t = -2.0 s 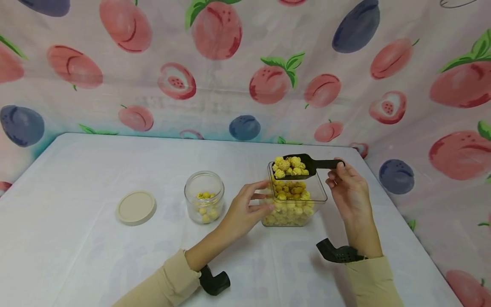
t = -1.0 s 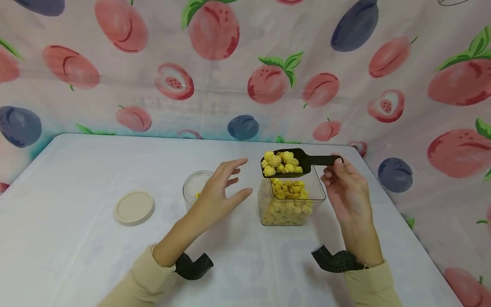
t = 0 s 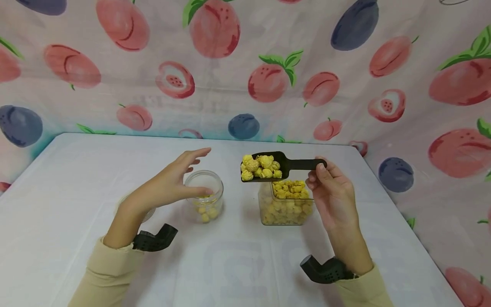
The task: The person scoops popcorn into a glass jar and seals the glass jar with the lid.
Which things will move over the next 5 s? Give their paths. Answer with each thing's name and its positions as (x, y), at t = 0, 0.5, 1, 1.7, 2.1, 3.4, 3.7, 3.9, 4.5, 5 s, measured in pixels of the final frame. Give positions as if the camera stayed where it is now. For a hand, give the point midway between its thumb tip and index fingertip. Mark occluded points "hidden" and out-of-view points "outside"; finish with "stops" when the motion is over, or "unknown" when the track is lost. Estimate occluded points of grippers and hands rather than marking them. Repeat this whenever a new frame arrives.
black plastic scoop: (280, 165) (267, 170) (257, 174) (249, 177) (249, 178) (245, 179) (246, 179) (249, 177) (276, 164) (308, 158)
left hand: (213, 170) (200, 179) (197, 185) (197, 186) (197, 187) (197, 187) (197, 187) (197, 187) (198, 184) (230, 186)
right hand: (317, 161) (305, 166) (294, 170) (285, 175) (283, 175) (278, 178) (279, 177) (282, 175) (314, 162) (345, 155)

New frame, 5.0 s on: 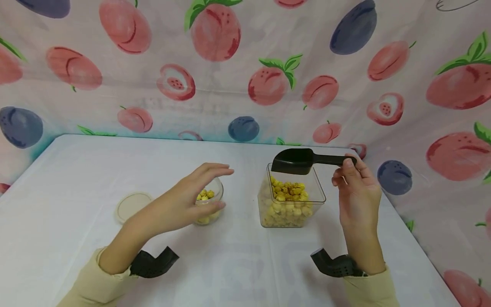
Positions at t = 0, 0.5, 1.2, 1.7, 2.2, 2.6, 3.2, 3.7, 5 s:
black plastic scoop: (308, 160) (327, 163) (326, 174) (316, 181) (314, 182) (311, 182) (307, 183) (303, 184) (294, 185)
left hand: (230, 187) (261, 195) (272, 193) stops
right hand: (345, 157) (366, 154) (345, 155) (321, 162) (324, 161) (329, 160) (328, 161) (325, 163) (314, 170)

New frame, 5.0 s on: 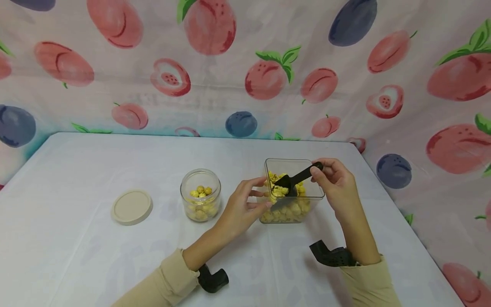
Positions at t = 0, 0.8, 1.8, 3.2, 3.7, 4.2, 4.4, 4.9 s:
black plastic scoop: (292, 182) (294, 174) (298, 168) (295, 167) (296, 167) stops
right hand: (313, 166) (321, 160) (330, 160) stops

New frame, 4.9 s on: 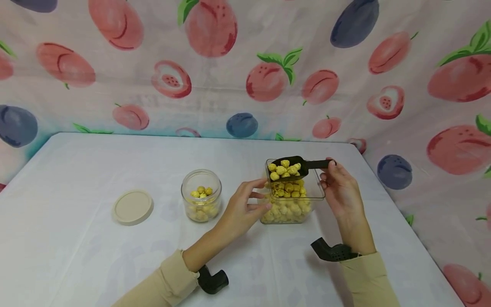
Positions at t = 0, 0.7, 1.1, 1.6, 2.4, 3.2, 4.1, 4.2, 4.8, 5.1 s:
black plastic scoop: (300, 166) (302, 163) (300, 161) (295, 160) (270, 167) (254, 174) (245, 179) (245, 179) (244, 179) (252, 175)
left hand: (271, 192) (270, 192) (266, 185) (246, 174) (194, 185) (191, 191) stops
right hand: (329, 160) (333, 158) (335, 156) (332, 157) (307, 164) (289, 171) (278, 176) (278, 177) (277, 177) (287, 171)

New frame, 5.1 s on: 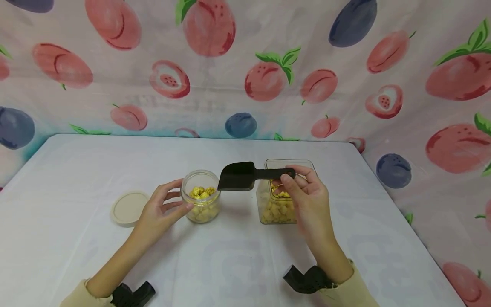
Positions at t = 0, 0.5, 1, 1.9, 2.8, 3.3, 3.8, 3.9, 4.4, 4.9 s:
black plastic scoop: (251, 176) (290, 160) (306, 158) (322, 165) (316, 173) (310, 177) (306, 180) (306, 180) (302, 182) (298, 177)
left hand: (191, 192) (190, 191) (194, 194) (261, 194) (272, 187) stops
right hand: (286, 171) (330, 155) (346, 151) (355, 149) (332, 153) (323, 159) (326, 160) (328, 160) (324, 162) (321, 162)

